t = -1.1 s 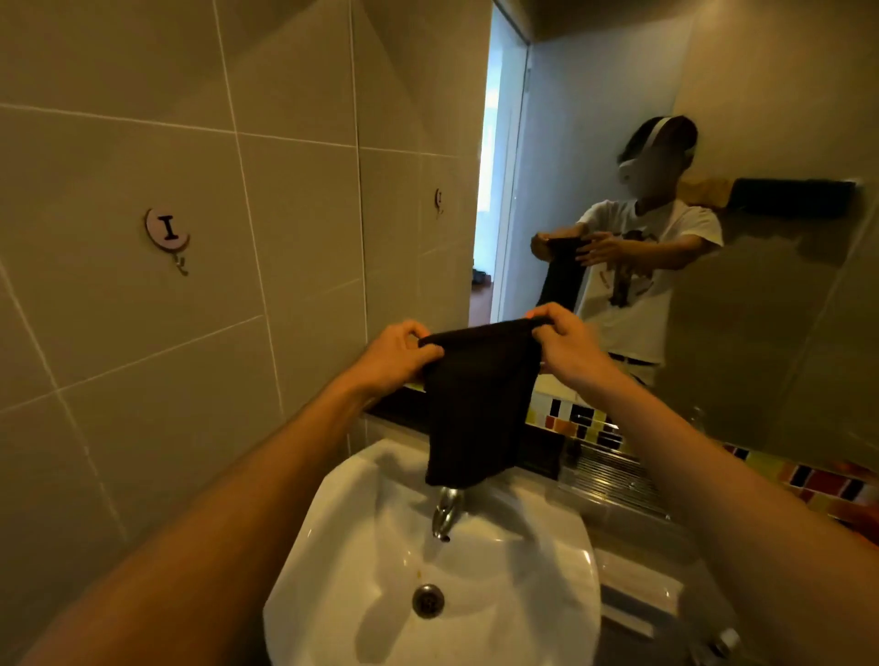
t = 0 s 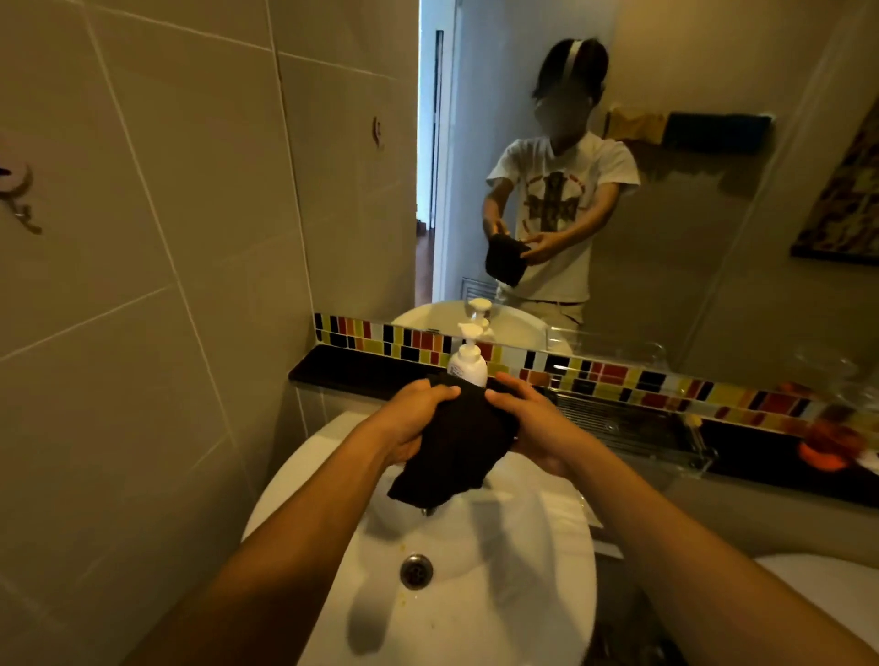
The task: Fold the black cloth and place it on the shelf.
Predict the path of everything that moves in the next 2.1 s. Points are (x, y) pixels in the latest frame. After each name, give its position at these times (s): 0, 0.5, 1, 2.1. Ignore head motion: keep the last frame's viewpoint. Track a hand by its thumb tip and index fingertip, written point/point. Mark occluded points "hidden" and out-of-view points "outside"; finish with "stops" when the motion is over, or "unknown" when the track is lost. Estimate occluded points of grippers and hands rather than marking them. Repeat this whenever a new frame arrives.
black cloth: (457, 439) (521, 428) (589, 430) (598, 400)
left hand: (460, 388)/(466, 387) (502, 396)/(485, 390) (568, 414)/(572, 397) (576, 393)/(568, 392)
right hand: (484, 394)/(490, 378) (564, 402)/(558, 386) (623, 404)/(619, 404) (625, 417)/(616, 418)

